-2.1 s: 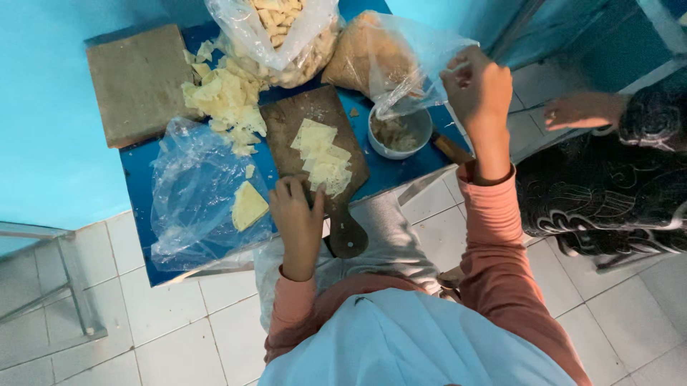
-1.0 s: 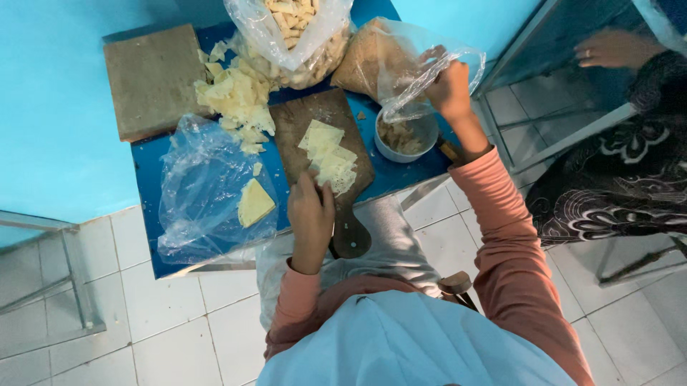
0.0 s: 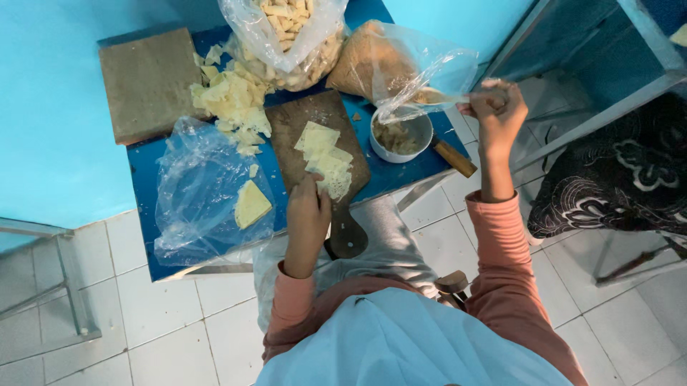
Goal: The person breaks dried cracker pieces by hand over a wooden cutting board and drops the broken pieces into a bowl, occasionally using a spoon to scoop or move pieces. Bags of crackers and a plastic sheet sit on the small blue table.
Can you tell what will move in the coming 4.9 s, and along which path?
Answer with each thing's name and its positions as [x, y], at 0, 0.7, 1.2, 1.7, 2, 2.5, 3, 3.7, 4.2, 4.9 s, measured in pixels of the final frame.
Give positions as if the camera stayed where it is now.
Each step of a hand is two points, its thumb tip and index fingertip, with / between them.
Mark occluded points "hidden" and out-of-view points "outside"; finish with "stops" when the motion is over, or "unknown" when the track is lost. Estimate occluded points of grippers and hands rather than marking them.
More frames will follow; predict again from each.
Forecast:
metal spoon: [449, 99] [349, 190] [382, 167] hidden hidden hidden hidden hidden hidden hidden
thin pale yellow wrapper piece: [335, 183] [330, 194] [330, 194] [333, 195] [335, 197] [332, 192] [330, 196] [325, 190] [320, 183] [317, 180]
left hand: [324, 192]/[321, 178] [316, 195]/[309, 184] [313, 192]/[311, 188] [322, 199]/[323, 192] [326, 200]/[325, 192] [329, 200]/[328, 190] [327, 204]/[328, 194] [325, 198]/[323, 191] [321, 192]/[320, 186] [313, 179]/[310, 176]
right hand: [475, 95]/[485, 84] [376, 197]/[379, 193] [409, 180]/[418, 179] [396, 152]/[405, 135] [347, 197]/[352, 172] [342, 199]/[340, 178] [343, 205]/[336, 185] [336, 197]/[331, 176] [334, 191]/[325, 175] [327, 184]/[314, 168]

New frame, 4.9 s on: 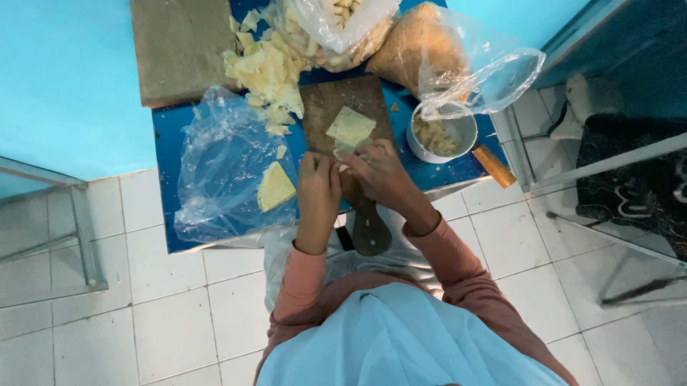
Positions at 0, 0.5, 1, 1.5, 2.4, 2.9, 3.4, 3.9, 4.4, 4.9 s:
metal spoon: hidden hidden hidden hidden hidden [470, 77] [421, 152] [369, 177] hidden hidden
thin pale yellow wrapper piece: [341, 167] [341, 157] [400, 124] hidden hidden hidden hidden hidden hidden hidden
thin pale yellow wrapper piece: hidden hidden [360, 153] [360, 153] [360, 153] [356, 157] [354, 172] [353, 176] stops
left hand: [337, 165]/[334, 161] [337, 164]/[334, 154] [344, 160]/[336, 145] [345, 166]/[335, 158] [346, 157]/[336, 140] [343, 164]/[338, 145] [340, 176]/[336, 161] [338, 174]/[330, 158] [333, 172]/[335, 167] [343, 182]/[343, 175]
right hand: [351, 172]/[340, 155] [347, 161]/[341, 138] [399, 132]/[424, 102] [478, 90]/[485, 77] [442, 56]/[449, 47] [494, 74]/[505, 63] [452, 151]/[458, 142] [394, 193]/[391, 190] [463, 160]/[481, 160] [389, 164]/[401, 145]

